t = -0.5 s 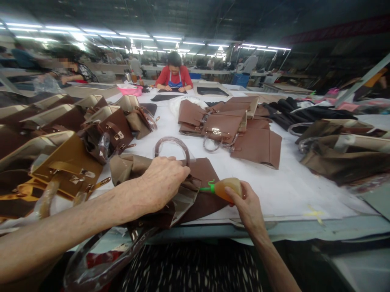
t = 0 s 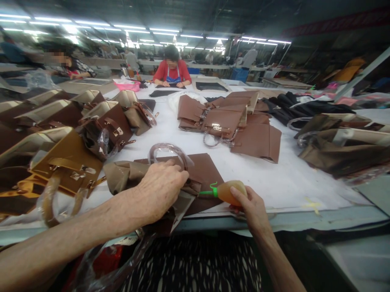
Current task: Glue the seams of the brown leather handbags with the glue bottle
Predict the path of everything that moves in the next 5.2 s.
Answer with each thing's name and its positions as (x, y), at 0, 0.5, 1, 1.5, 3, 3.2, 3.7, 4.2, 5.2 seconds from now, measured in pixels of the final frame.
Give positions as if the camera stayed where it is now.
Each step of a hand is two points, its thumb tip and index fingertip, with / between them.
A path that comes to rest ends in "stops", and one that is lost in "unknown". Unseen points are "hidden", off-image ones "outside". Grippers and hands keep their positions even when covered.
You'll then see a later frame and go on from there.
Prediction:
amber glue bottle with green nozzle: (230, 192) (232, 201) (228, 200) (229, 203) (223, 228) (227, 226) (225, 229) (235, 240) (233, 232)
left hand: (174, 188)/(179, 186) (175, 200)/(180, 195) (174, 199)/(179, 197) (176, 196)/(180, 195) (173, 191)/(179, 193) stops
right hand: (232, 187)/(232, 190) (234, 195)/(231, 197) (231, 196)/(231, 195) (230, 197)/(229, 198) (227, 221)/(221, 219) (231, 218)/(225, 219) (229, 220)/(221, 222) (235, 237)/(236, 222) (237, 228)/(240, 218)

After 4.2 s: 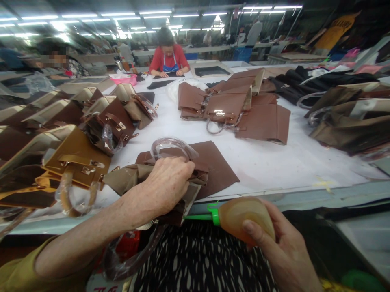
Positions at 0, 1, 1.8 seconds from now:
amber glue bottle with green nozzle: (244, 219) (241, 212) (235, 191)
right hand: (243, 216)/(243, 203) (244, 208)/(247, 199) (236, 190)/(242, 182)

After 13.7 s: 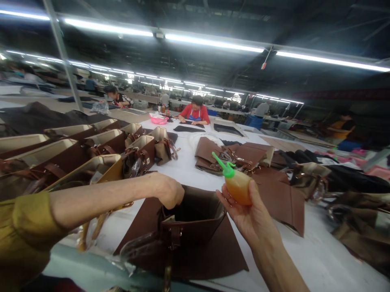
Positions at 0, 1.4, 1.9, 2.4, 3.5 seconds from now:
amber glue bottle with green nozzle: (239, 186) (236, 183) (228, 179) (231, 183) (317, 281)
brown leather handbag: (190, 221) (190, 215) (187, 215) (188, 214) (171, 261)
left hand: (168, 203)/(174, 210) (175, 190)/(179, 190) (181, 200)/(183, 194) (179, 197)/(181, 195) (198, 212)/(200, 215)
right hand: (248, 181)/(238, 179) (246, 177)/(239, 175) (235, 173)/(228, 172) (239, 176)/(233, 174) (326, 289)/(308, 260)

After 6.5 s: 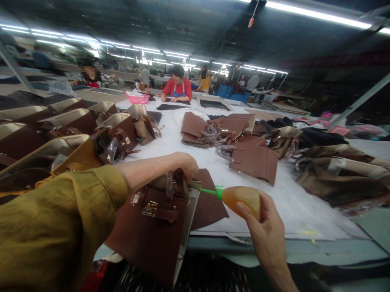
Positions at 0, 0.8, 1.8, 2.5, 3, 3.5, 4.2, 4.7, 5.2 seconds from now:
amber glue bottle with green nozzle: (240, 201) (238, 209) (234, 218) (229, 244) (235, 223) (228, 242) (230, 257) (245, 220) (230, 200)
brown leather handbag: (155, 225) (155, 224) (154, 226) (156, 226) (156, 224) (156, 225) (155, 223) (162, 206) (168, 191)
right hand: (241, 202)/(249, 191) (239, 209)/(244, 199) (234, 218)/(240, 208) (227, 243)/(235, 228) (232, 224)/(242, 210) (225, 242)/(234, 224) (233, 252)/(231, 242) (251, 216)/(242, 213) (232, 197)/(236, 195)

